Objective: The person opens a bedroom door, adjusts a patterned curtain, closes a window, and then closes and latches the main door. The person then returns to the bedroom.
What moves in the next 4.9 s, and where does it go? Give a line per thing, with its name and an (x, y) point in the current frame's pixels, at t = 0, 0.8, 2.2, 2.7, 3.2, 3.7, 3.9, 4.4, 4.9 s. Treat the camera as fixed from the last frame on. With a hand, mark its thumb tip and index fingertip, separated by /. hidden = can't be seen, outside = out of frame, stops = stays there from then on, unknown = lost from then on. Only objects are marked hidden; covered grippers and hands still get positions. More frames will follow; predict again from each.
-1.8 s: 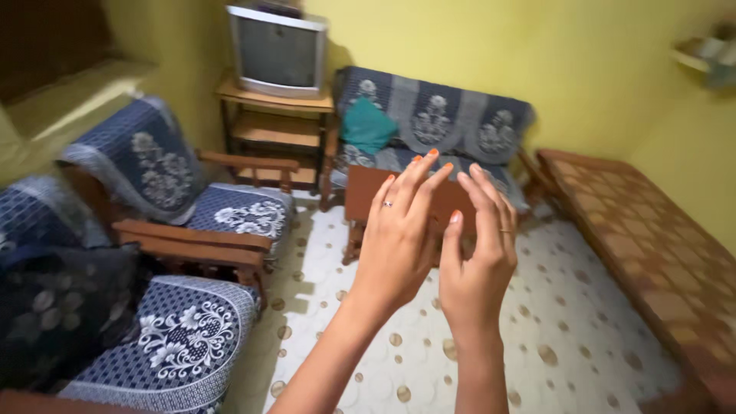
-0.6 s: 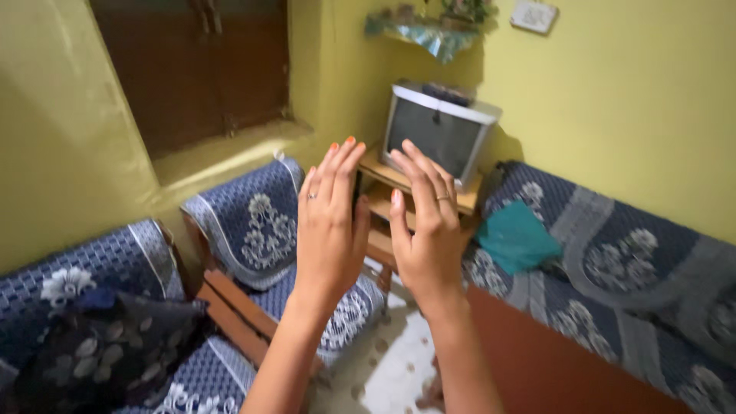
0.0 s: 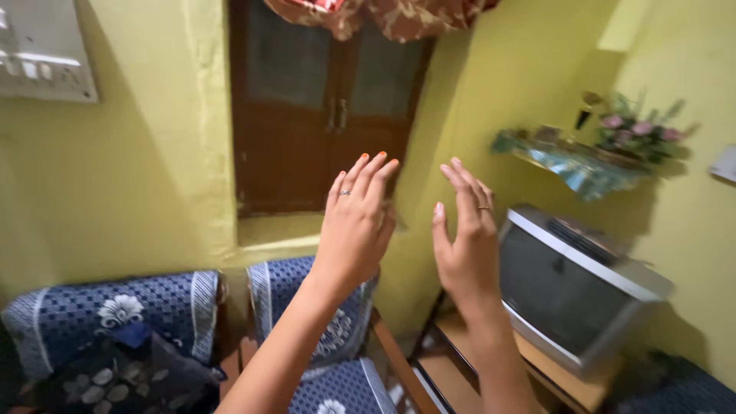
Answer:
red curtain with cream floral pattern: (379, 15) (379, 15) outside (428, 11) (433, 39) (413, 91) (412, 99) (389, 120) (389, 126)
left hand: (387, 210)/(390, 161) (356, 58)/(363, 29) outside (382, 52)/(390, 46) (371, 83)/(365, 70) (386, 132)/(376, 118) (389, 149)/(381, 135) (374, 178)/(377, 176) (367, 179)/(378, 162)
right hand: (440, 206)/(447, 167) (407, 88)/(419, 56) outside outside (396, 77)/(391, 71) (407, 119)/(393, 116) (404, 128)/(387, 129) (382, 174)/(377, 182) (391, 169)/(385, 174)

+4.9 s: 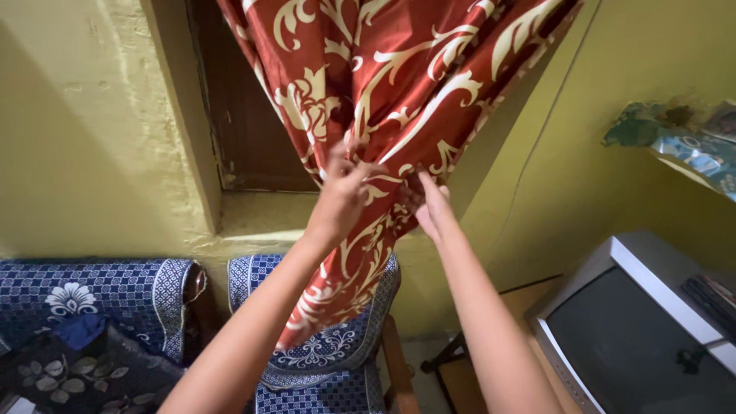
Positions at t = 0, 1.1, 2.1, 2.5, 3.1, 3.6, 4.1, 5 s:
red curtain with cream floral pattern: (374, 115) (366, 124) (367, 124) (369, 128) (333, 144) (337, 166) (325, 173) (342, 189)
left hand: (361, 190)/(382, 165) (319, 216)/(303, 178) (261, 188)/(211, 171) (266, 216)/(257, 217) (202, 257)/(164, 246) (280, 244)/(241, 215) (398, 239)/(383, 199) (436, 237)/(443, 205)
right hand: (419, 164)/(412, 166) (393, 216)/(400, 186) (344, 196)/(394, 177) (307, 215)/(338, 207) (280, 235)/(306, 221) (346, 248)/(359, 223) (436, 236)/(446, 219) (475, 225)/(477, 222)

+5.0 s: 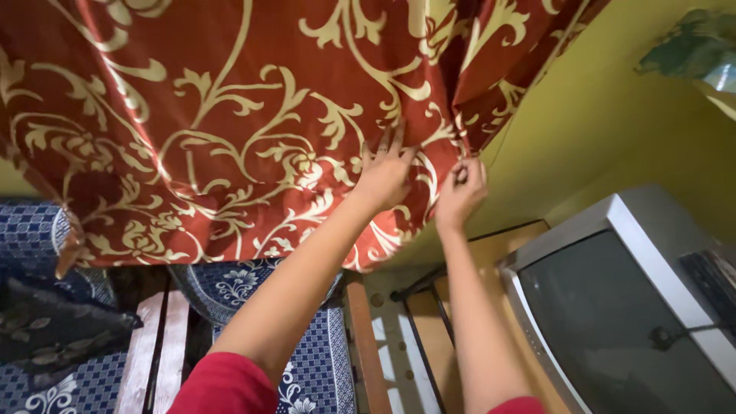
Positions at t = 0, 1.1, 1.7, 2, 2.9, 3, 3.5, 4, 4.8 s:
red curtain with cream floral pattern: (276, 121) (304, 108) (199, 192) (199, 192) hidden hidden hidden hidden hidden
left hand: (403, 187)/(414, 146) (336, 176)/(336, 134) outside unknown
right hand: (452, 174)/(454, 171) (402, 170)/(425, 140) outside unknown

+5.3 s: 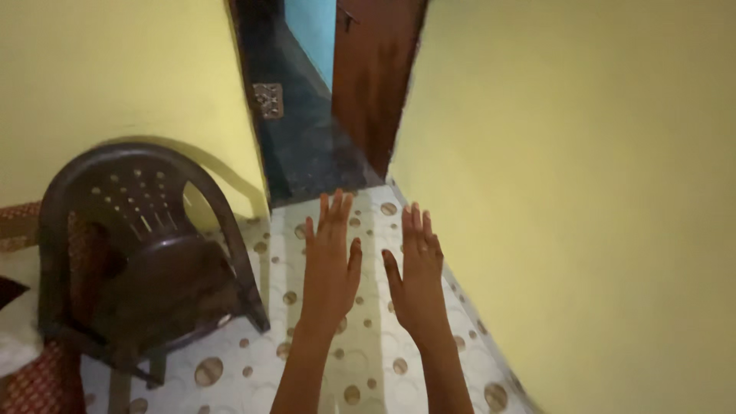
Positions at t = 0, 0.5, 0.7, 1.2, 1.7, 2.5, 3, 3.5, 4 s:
left hand: (349, 234)/(340, 190) (337, 264)/(330, 228) (319, 262)/(313, 225) (315, 155)/(308, 126) (289, 113)/(274, 86) (233, 49)/(209, 18) (211, 20)/outside (231, 10)/outside outside
right hand: (386, 248)/(409, 206) (361, 264)/(368, 230) (343, 256)/(346, 228) (334, 154)/(337, 137) (307, 97)/(307, 84) (241, 38)/(237, 25) (223, 10)/outside outside outside

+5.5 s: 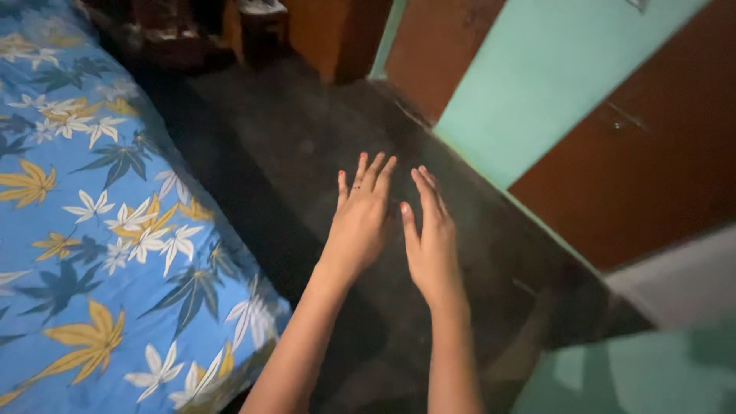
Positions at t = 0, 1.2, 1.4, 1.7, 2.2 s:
left hand: (395, 208)/(389, 159) (317, 69)/(302, 37) (286, 48)/(264, 13) (264, 31)/(239, 1) outside
right hand: (408, 206)/(419, 173) (340, 53)/(335, 34) (312, 33)/(307, 13) (284, 11)/outside outside

